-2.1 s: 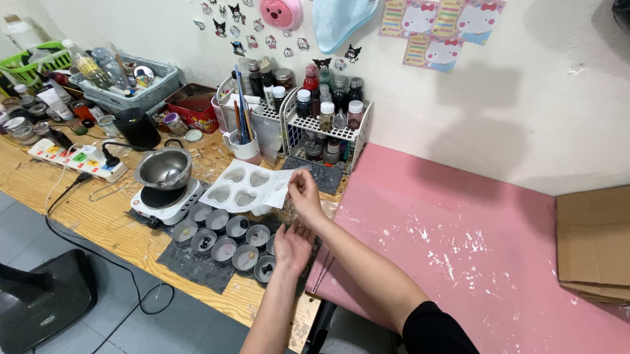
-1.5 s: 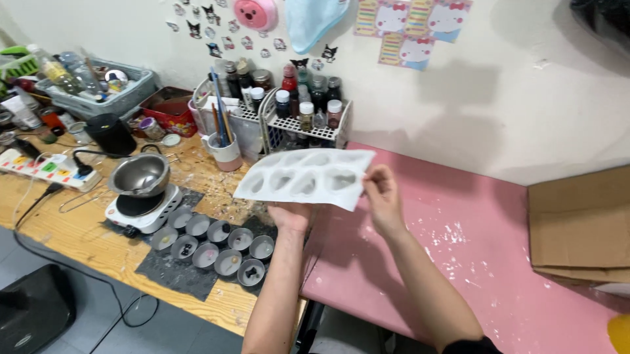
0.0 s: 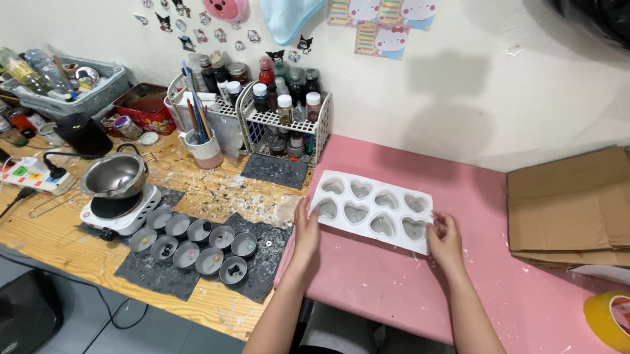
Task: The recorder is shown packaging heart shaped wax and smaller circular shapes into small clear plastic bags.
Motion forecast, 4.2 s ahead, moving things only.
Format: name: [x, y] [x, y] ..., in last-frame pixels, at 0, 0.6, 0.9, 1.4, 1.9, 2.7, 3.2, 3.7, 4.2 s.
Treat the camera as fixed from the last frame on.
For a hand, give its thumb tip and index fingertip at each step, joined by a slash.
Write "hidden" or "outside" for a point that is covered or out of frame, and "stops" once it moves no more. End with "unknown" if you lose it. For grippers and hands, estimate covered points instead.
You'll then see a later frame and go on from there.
round wax tin with pale charm: [244, 246] [246, 240] [247, 238] [306, 227] [325, 237] stops
round wax tin with black bow: [233, 270] [233, 270] [233, 270] [233, 270] [233, 270] [233, 270] [236, 259] [350, 247] [354, 244]
left hand: [314, 208]/[309, 197] [286, 271]/[265, 255] [285, 271]/[262, 257] [294, 271]/[280, 251] [297, 260]/[292, 247] [275, 292]/[263, 277] [271, 290]/[256, 277] [290, 277]/[272, 251] [303, 269]/[294, 245]
right hand: [427, 226]/[430, 213] [258, 255]/[239, 226] [247, 253]/[242, 226] [300, 246]/[305, 215] [317, 255]/[331, 223] [250, 282]/[250, 245] [234, 274]/[241, 252] [345, 262]/[354, 233] [338, 247]/[356, 225]

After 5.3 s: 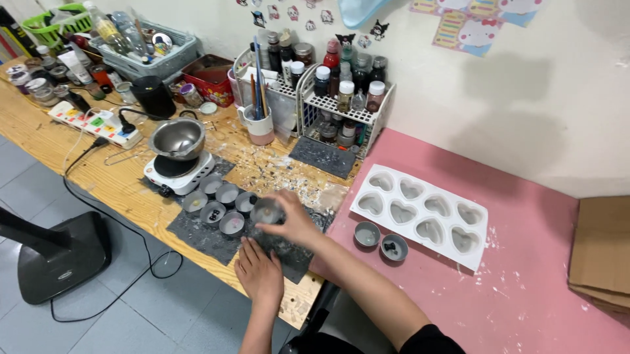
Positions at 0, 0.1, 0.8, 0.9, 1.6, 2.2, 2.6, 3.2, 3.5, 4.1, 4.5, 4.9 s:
round wax tin with orange charm: [267, 212] [313, 202] [424, 258] [427, 259] [435, 260] stops
round wax tin with small dark charm: [267, 213] [267, 213] [267, 213] [267, 213] [270, 211] [416, 239] [467, 282] stops
round wax tin with pink charm: [231, 224] [231, 224] [231, 224] [231, 224] [231, 224] [231, 224] [231, 224] [242, 221] [243, 221] [245, 223] [369, 267] [374, 264]
round wax tin with black flower: [245, 203] [245, 203] [245, 203] [245, 203] [245, 203] [245, 203] [245, 203] [245, 203] [256, 200] [320, 206] [402, 277] [403, 274]
left hand: [273, 252]/[249, 238] [272, 251]/[250, 237] [369, 256]/[357, 225] [368, 258]/[355, 227] [289, 239]/[264, 224] [313, 245]/[302, 226] [403, 276]/[405, 256] [252, 227]/[220, 224] [257, 227]/[230, 228] [258, 228]/[233, 224] [368, 286]/[360, 257] [372, 282]/[362, 256]
right hand: [260, 230]/[266, 198] [305, 223]/[308, 187] [411, 271]/[433, 243] [409, 273]/[443, 242] [271, 227]/[277, 196] [401, 257]/[421, 222] [452, 297]/[479, 271] [276, 221]/[279, 191] [259, 214]/[262, 187] [306, 222]/[317, 193] [391, 297]/[406, 262] [393, 289]/[413, 263]

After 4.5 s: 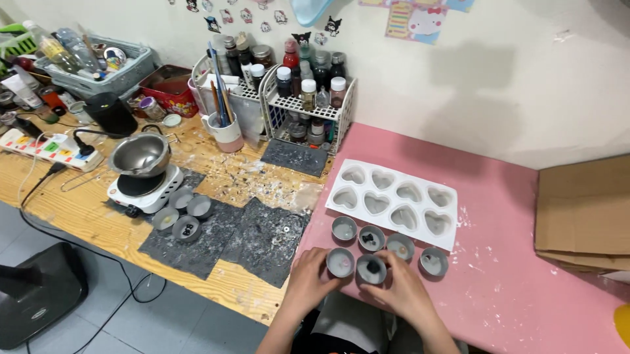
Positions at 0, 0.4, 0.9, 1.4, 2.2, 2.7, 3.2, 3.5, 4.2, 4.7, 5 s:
round wax tin with black bow: [186, 229] [186, 229] [186, 229] [193, 221] [276, 236] [403, 280] [395, 274] stops
round wax tin, plain white: [199, 206] [199, 206] [199, 206] [199, 206] [199, 206] [199, 206] [199, 206] [212, 196] [219, 175] [425, 272] [448, 299]
left hand: [341, 281]/[331, 253] [346, 277]/[334, 252] [292, 248]/[278, 231] [221, 237]/[188, 232] [277, 255]/[263, 229] [387, 312]/[386, 290] [267, 226]/[256, 216] [233, 217]/[214, 208] [228, 215]/[205, 206] [373, 273]/[380, 258] [438, 305]/[441, 306]
right hand: [363, 289]/[375, 254] [365, 281]/[383, 254] [313, 275]/[326, 247] [191, 234]/[209, 215] [277, 256]/[284, 219] [398, 297]/[415, 274] [288, 228]/[288, 207] [210, 210]/[225, 179] [216, 189]/[231, 166] [420, 289]/[441, 260] [435, 315]/[454, 280]

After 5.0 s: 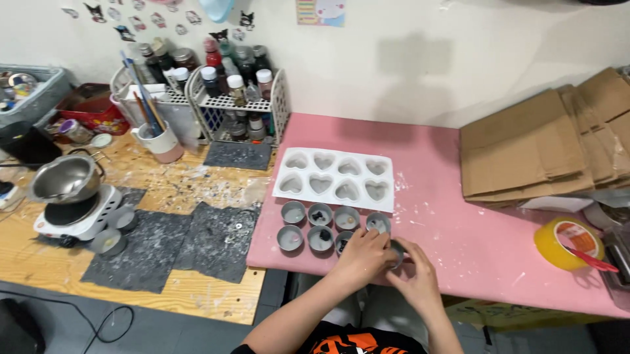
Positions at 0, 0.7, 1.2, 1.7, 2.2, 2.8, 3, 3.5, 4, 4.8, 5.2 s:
round wax tin, plain white: [395, 254] [379, 253] [375, 247] stops
round wax tin with tiny charm: [122, 218] [122, 218] [122, 218] [136, 210] [152, 207] [147, 226] [177, 230] [425, 234] [407, 224] [400, 223] [400, 223]
round wax tin with yellow charm: [108, 242] [108, 242] [108, 242] [108, 235] [108, 231] [108, 251] [156, 244] [394, 273] [406, 254] [399, 259] [399, 259]
left hand: [388, 263]/[391, 262] [350, 256]/[350, 244] [159, 233]/[139, 238] [160, 243]/[145, 230] [144, 239]/[117, 245] [132, 244]/[97, 247] [176, 248]/[148, 232] [388, 293]/[394, 253] [399, 271]/[401, 229] [393, 240]/[393, 226] [389, 241]/[391, 229]
right hand: [389, 273]/[398, 236] [374, 272]/[395, 241] [189, 248]/[188, 229] [146, 221]/[137, 198] [151, 219]/[160, 194] [144, 238]/[158, 213] [175, 248]/[181, 212] [422, 249]/[445, 226] [421, 242]/[424, 219] [411, 236]/[414, 224] [407, 234]/[406, 226]

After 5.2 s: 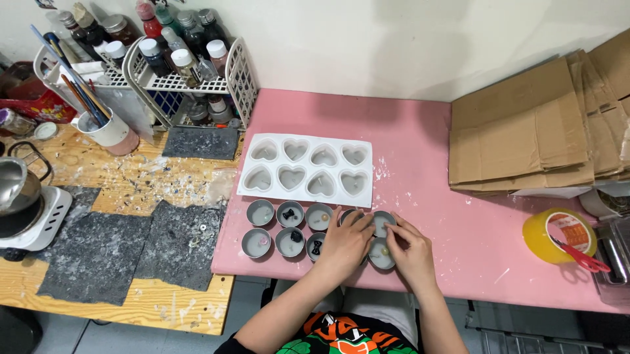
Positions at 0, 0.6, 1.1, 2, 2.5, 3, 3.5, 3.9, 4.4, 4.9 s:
left hand: [370, 241]/[372, 227] [374, 245]/[374, 229] [372, 244]/[372, 230] [372, 249]/[379, 237] [345, 227]/[350, 209] [341, 255]/[343, 244] [354, 254]/[354, 244] [273, 221]/[271, 208] [283, 251]/[283, 243] [292, 254]/[293, 243]
right hand: [390, 232]/[389, 223] [388, 230]/[388, 224] [382, 226]/[382, 221] [383, 263]/[384, 257] [391, 235]/[390, 217] [366, 229]/[366, 217] [362, 228]/[362, 222] [337, 251]/[338, 218] [329, 234]/[324, 220] [318, 224]/[319, 221]

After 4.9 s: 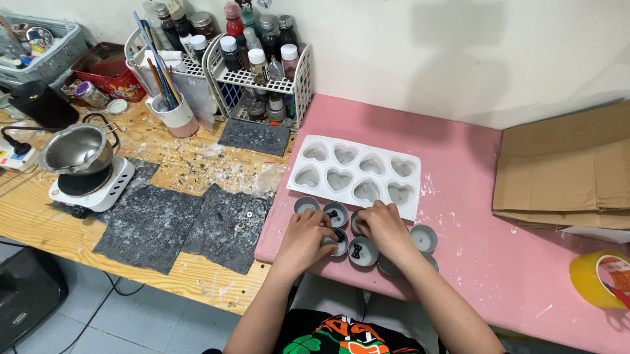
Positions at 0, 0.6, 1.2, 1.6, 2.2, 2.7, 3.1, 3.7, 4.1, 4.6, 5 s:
white silicone heart mold: [355, 176] [355, 176] [355, 176] [355, 176] [354, 174] [356, 177] [364, 178] [378, 183] stops
stack of flattened cardboard boxes: [566, 169] [566, 169] [566, 169] [566, 169] [566, 169] [566, 169] [566, 169] outside [621, 163] [605, 147] [558, 129]
left hand: [333, 251]/[335, 241] [303, 228]/[299, 219] [309, 257]/[283, 203] [316, 252]/[288, 208] [320, 181]/[299, 163] [299, 172]/[291, 171] [310, 175]/[296, 159] [498, 235]/[499, 199] [545, 221]/[517, 196] [530, 167]/[533, 178] [485, 136]/[489, 151]
right hand: [360, 227]/[361, 225] [344, 226]/[342, 216] [317, 213]/[317, 208] [312, 215]/[309, 207] [411, 186]/[408, 196] [416, 188]/[416, 187] [430, 187]/[436, 184] outside [574, 203]/outside [521, 192]/[591, 190] [502, 191]/[559, 174]

